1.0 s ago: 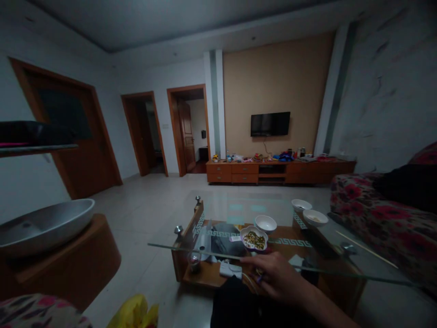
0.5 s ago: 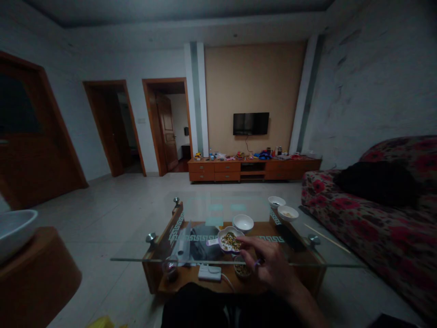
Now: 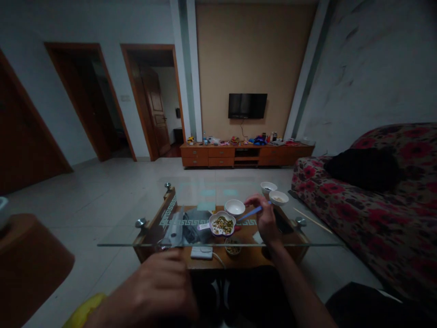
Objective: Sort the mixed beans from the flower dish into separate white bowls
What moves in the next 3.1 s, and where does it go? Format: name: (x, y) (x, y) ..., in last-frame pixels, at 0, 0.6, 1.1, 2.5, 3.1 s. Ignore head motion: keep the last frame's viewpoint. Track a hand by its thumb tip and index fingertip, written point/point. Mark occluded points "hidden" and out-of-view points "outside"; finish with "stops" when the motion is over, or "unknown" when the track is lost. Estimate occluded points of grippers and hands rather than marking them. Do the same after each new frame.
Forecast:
small purple-blue spoon: (252, 212) (241, 206) (239, 208) (234, 221) (230, 221)
left hand: (194, 324)/(194, 302) (211, 225)/(207, 212) (210, 230)/(212, 219) (200, 215)/(199, 218) (202, 220)/(197, 227)
right hand: (259, 198)/(246, 204) (242, 208)/(236, 207) (243, 205)/(237, 206) (235, 221)/(236, 224) (234, 221)/(234, 222)

